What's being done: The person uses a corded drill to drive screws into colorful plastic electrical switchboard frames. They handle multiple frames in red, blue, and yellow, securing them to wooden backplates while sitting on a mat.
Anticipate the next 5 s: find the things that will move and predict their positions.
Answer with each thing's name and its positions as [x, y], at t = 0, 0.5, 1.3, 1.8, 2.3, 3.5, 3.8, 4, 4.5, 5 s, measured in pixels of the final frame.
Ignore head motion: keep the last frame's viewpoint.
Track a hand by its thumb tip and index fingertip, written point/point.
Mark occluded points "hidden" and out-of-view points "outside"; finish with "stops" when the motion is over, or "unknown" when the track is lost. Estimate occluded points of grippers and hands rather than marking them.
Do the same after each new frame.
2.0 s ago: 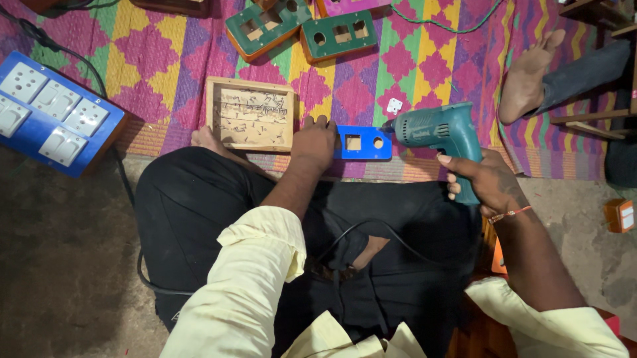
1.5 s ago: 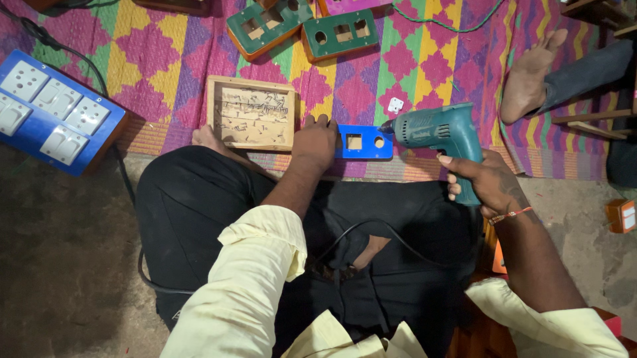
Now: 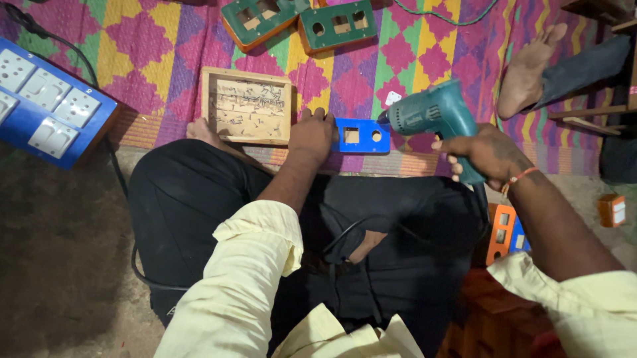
teal corded electric drill: [436, 112] [435, 107] [440, 110] [447, 115] [454, 122] [466, 168] [415, 170] [393, 175] [389, 171] [389, 169]
left hand: [332, 125]/[331, 117] [336, 127]/[331, 120] [336, 128]/[331, 119] [331, 128]/[330, 118] [327, 131]/[330, 113] [328, 95]/[315, 89] [248, 88]/[241, 88] [285, 110]/[279, 104] [310, 129]/[309, 123] [305, 132]/[307, 125]
right hand: [438, 146]/[443, 152] [443, 140]/[445, 143] [445, 142]/[448, 147] [449, 144]/[451, 146] [458, 152]/[459, 151] [477, 209]/[451, 192] [422, 214]/[411, 195] [401, 217]/[395, 204] [394, 216]/[391, 207] [397, 212]/[391, 200]

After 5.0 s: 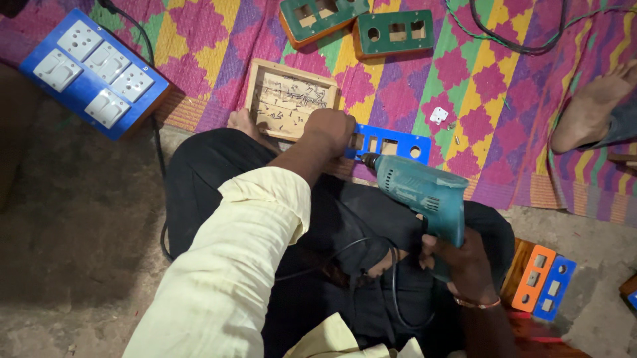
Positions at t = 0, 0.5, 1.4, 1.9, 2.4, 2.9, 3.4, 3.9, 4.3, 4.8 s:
teal corded electric drill: [426, 191] [427, 190] [419, 185] [396, 165] [398, 167] [419, 168] [471, 208] [478, 231] [473, 228] [473, 230]
left hand: [342, 137]/[345, 130] [345, 134]/[346, 130] [344, 136]/[346, 130] [346, 134]/[348, 127] [347, 126]/[349, 124] [348, 129]/[350, 125] [366, 141]/[369, 136] [362, 155]/[361, 151] [368, 154]/[367, 146] [367, 158]/[376, 144]
right hand: [427, 239]/[422, 224] [427, 238]/[426, 240] [417, 228]/[422, 231] [399, 209]/[413, 214] [403, 211]/[417, 216] [426, 209]/[420, 203] [480, 254]/[467, 236] [483, 275]/[470, 254] [480, 274]/[461, 252] [481, 272]/[459, 252]

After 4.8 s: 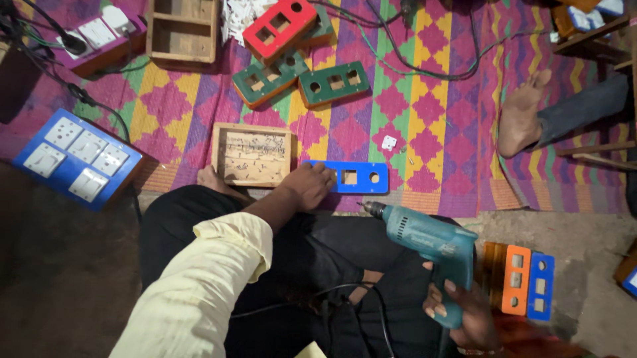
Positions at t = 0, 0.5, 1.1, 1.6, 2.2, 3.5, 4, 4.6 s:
teal corded electric drill: [434, 242] [433, 241] [435, 242] [435, 240] [435, 241] [387, 179] [370, 166] [358, 160]
left hand: [328, 192]/[335, 178] [329, 189]/[326, 180] [326, 191]/[317, 190] [327, 192]/[328, 180] [324, 193]/[320, 185] [306, 173]/[308, 156] [307, 165]/[308, 163] [305, 164]/[308, 162]
right hand: [447, 280]/[428, 264] [447, 280]/[428, 264] [447, 282]/[428, 264] [447, 281]/[428, 264] [449, 282]/[429, 265] [392, 219]/[387, 209] [377, 200]/[373, 194] [367, 199]/[371, 194]

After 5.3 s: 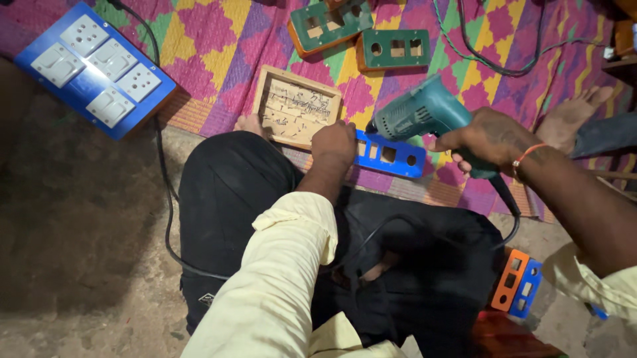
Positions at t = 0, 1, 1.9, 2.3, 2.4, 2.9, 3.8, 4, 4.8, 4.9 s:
teal corded electric drill: [424, 111] [427, 114] [436, 125] [461, 139] [474, 156] [527, 254] [500, 251] [499, 250] stops
left hand: [351, 130]/[351, 130] [351, 131]/[352, 131] [354, 135]/[354, 131] [354, 134]/[353, 130] [352, 138]/[352, 131] [367, 137]/[369, 135] [373, 149]/[375, 132] [373, 151]/[378, 130] [302, 100]/[292, 100] [310, 101]/[298, 100]
right hand: [434, 145]/[449, 158] [440, 150]/[447, 159] [445, 163]/[463, 181] [467, 176]/[464, 175] [479, 192]/[473, 181] [530, 297]/[496, 272] [507, 293]/[477, 268] [505, 293]/[476, 268] [495, 287]/[472, 265] [493, 286]/[472, 265]

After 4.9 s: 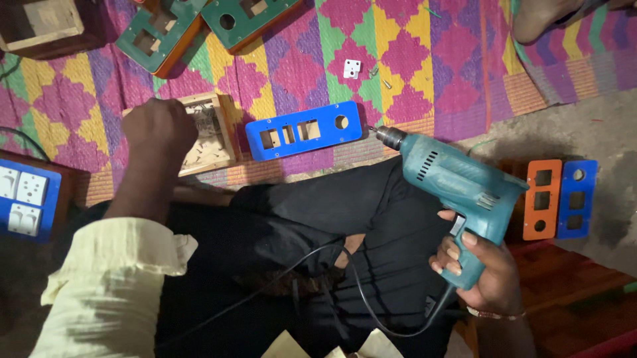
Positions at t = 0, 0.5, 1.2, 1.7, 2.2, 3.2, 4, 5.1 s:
teal corded electric drill: [464, 185] [431, 174] [421, 175] [414, 170] [426, 148] [412, 147] [408, 141] [412, 137]
left hand: [188, 115]/[179, 120] [319, 149]/[315, 110] [310, 140]/[309, 108] [307, 133]/[310, 109] [308, 131]/[308, 107] [307, 122]/[309, 109] [309, 124]/[310, 112] [312, 123]/[313, 113]
right hand: [469, 236]/[443, 213] [428, 225]/[423, 202] [421, 222]/[418, 201] [410, 226]/[413, 204] [438, 210]/[456, 191] [434, 200]/[446, 193] [427, 190]/[462, 193] [431, 183]/[449, 186]

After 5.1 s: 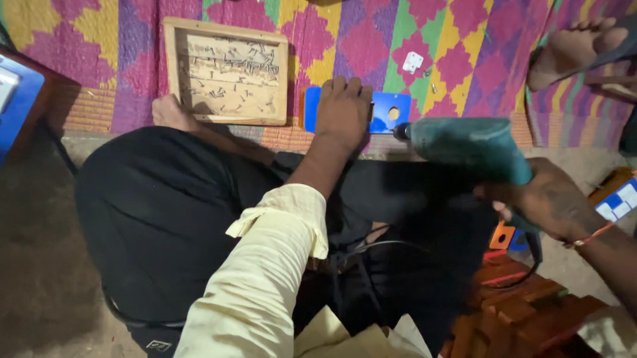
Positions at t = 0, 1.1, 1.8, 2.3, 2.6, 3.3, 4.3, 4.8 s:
teal corded electric drill: [470, 147] [474, 151] [478, 146] [479, 144] [480, 143] [481, 144] [485, 146] [478, 168]
left hand: [364, 104]/[365, 94] [361, 131]/[367, 94] [366, 117]/[373, 94] [369, 114]/[374, 94] [370, 112]/[374, 94] stops
right hand: [479, 191]/[491, 197] [482, 194]/[480, 197] [485, 190]/[485, 190] [489, 188]/[489, 188] [488, 187]/[484, 182] [492, 187]/[490, 183] [490, 185]/[501, 196] [480, 207]/[473, 197]

